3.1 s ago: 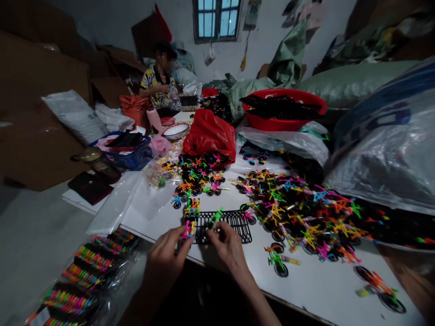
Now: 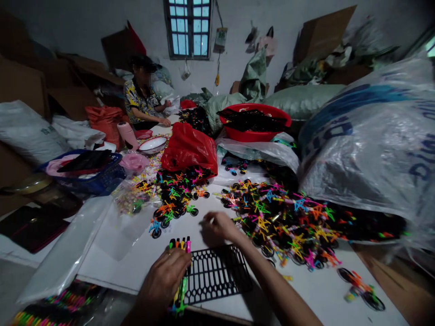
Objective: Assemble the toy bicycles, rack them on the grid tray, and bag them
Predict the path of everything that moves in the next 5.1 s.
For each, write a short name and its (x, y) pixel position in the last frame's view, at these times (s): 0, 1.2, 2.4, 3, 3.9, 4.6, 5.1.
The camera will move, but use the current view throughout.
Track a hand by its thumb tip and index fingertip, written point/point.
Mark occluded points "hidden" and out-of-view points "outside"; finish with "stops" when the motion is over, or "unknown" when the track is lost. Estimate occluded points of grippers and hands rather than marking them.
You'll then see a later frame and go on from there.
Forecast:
black plastic grid tray: (209, 275) (191, 266) (194, 262) (202, 270) (199, 272) stops
orange toy bicycle with green handlebar: (206, 222) (199, 219) (180, 266) (183, 282) stops
orange toy bicycle with pink handlebar: hidden (220, 210) (220, 210) (209, 211) (196, 234) (189, 259) (196, 240)
left hand: (187, 263)/(195, 259) (181, 241)/(183, 237) (180, 287)/(185, 274) (175, 305)/(188, 287) (191, 240)/(184, 219) (194, 267)/(203, 235) (178, 249)/(185, 242)
right hand: (207, 225)/(203, 223) (207, 227)/(205, 224) (185, 284)/(177, 282) (213, 222)/(209, 222) (196, 252)/(201, 252) (195, 279)/(199, 277) (192, 247)/(192, 245)

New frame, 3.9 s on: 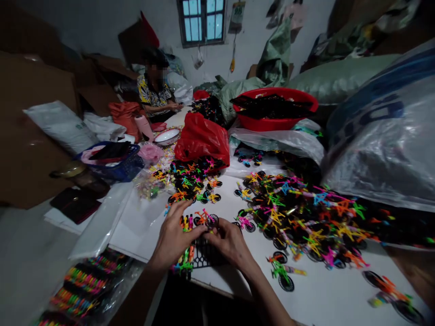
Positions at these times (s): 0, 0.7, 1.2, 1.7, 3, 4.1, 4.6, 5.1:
black plastic grid tray: (203, 251) (203, 251) (203, 251) (207, 247) (212, 257) (217, 277) (215, 254) (216, 252)
orange toy bicycle with pink handlebar: (205, 219) (196, 241) (205, 226) (198, 228) (205, 228) (204, 243) (200, 235) (199, 226)
left hand: (200, 224)/(194, 205) (202, 247)/(212, 220) (189, 231)/(195, 226) (195, 235)/(201, 225) (194, 235)/(200, 235) (204, 238)/(208, 232) (201, 236)/(207, 232) (197, 239)/(203, 239)
right hand: (205, 235)/(210, 236) (203, 258)/(207, 257) (201, 231)/(201, 230) (202, 239)/(195, 232) (207, 239)/(202, 238) (206, 240)/(199, 233) (205, 240)/(199, 235) (202, 245)/(198, 244)

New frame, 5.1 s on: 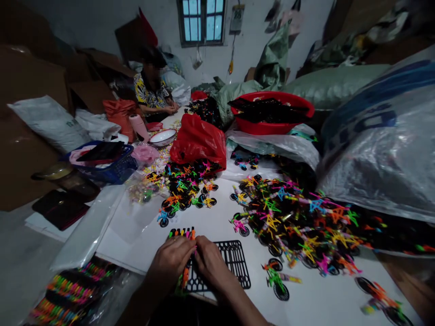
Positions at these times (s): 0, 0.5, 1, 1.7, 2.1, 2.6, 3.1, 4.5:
black plastic grid tray: (211, 266) (200, 272) (200, 272) (200, 272) (200, 272) (200, 272) (200, 260) (205, 251)
yellow toy bicycle with blue handlebar: (209, 201) (208, 198) (218, 206) (221, 208) (208, 218) (209, 245) (199, 263) (194, 266)
yellow toy bicycle with blue handlebar: hidden hidden hidden hidden (238, 203) (238, 203) (238, 203) (244, 184)
left hand: (192, 249)/(198, 247) (163, 237)/(170, 230) (181, 249)/(183, 241) (184, 243)/(181, 245) (183, 237)/(179, 238) (179, 247)/(182, 238) (191, 277)/(197, 268) (187, 277)/(197, 268)
right hand: (197, 253)/(193, 252) (212, 194)/(208, 194) (227, 210)/(228, 210) (226, 211)/(226, 212) (213, 227)/(218, 228) (200, 260)/(201, 259) (199, 277)/(192, 268) (232, 188)/(228, 188)

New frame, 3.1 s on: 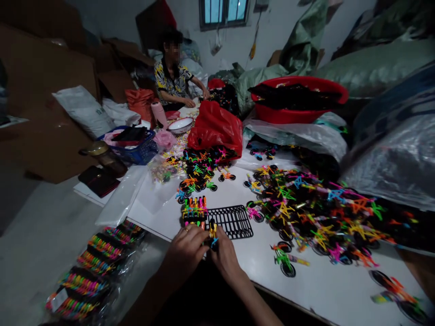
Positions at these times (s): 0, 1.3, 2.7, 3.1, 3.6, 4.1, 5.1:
black plastic grid tray: (217, 224) (220, 222) (223, 229) (223, 229) (223, 229) (226, 220) (222, 223)
yellow toy bicycle with blue handlebar: (253, 186) (260, 169) (224, 209) (243, 205) (225, 208) (221, 202) (215, 199)
left hand: (207, 240)/(212, 234) (203, 240)/(212, 235) (233, 213)/(226, 213) (211, 197)/(210, 188) (212, 210)/(221, 208) (215, 212)/(222, 207) (219, 215)/(221, 217)
right hand: (212, 244)/(206, 236) (247, 174)/(242, 173) (221, 224)/(228, 226) (225, 214)/(228, 217) (223, 219)/(218, 215) (219, 220)/(213, 214) (252, 195)/(247, 188)

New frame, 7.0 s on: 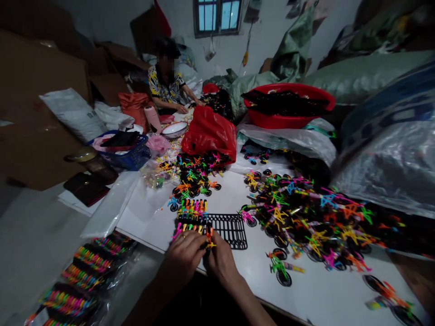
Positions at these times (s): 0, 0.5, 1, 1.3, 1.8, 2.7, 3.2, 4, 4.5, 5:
pink toy bicycle with orange handlebar: hidden hidden hidden (223, 206) (224, 201) (212, 215) (206, 210) stops
pink toy bicycle with green handlebar: (248, 216) (248, 216) (248, 216) (248, 216) (248, 216) (248, 216) (250, 212) (219, 203) (222, 225) (230, 231)
left hand: (204, 245)/(209, 238) (205, 248)/(211, 244) (181, 211)/(184, 207) (211, 219)/(212, 221) (206, 219)/(212, 220) (210, 221)/(217, 218) (210, 221)/(212, 221) (230, 204)/(225, 197) (232, 234)/(233, 205) (200, 231)/(203, 216)
right hand: (210, 245)/(204, 236) (227, 229)/(221, 224) (245, 202)/(242, 201) (226, 214)/(221, 213) (223, 215)/(223, 215) (211, 223)/(206, 220) (252, 211)/(247, 210) (229, 219)/(227, 216) (224, 251)/(229, 252) (218, 237)/(219, 239)

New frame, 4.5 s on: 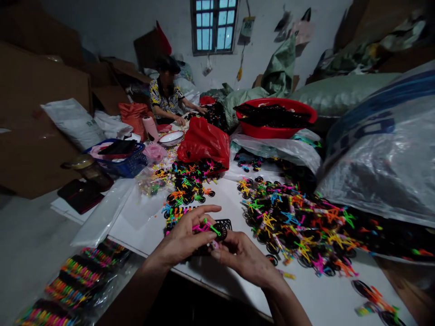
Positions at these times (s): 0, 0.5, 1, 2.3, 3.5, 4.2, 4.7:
pink toy bicycle with green handlebar: (208, 227) (220, 236) (204, 246) (195, 248) stops
green toy bicycle with yellow handlebar: (198, 198) (198, 198) (198, 198) (198, 198) (201, 198) (212, 213) (201, 225)
left hand: (218, 236)/(221, 209) (190, 236)/(194, 221) (196, 256)/(203, 246) (179, 222)/(184, 220) (196, 227)/(199, 228) (198, 225)/(201, 226) (199, 226)/(203, 223)
right hand: (211, 253)/(216, 256) (208, 243)/(209, 245) (205, 257)/(198, 252) (183, 224)/(185, 222) (215, 205)/(210, 205) (210, 223)/(210, 220) (205, 235)/(199, 229)

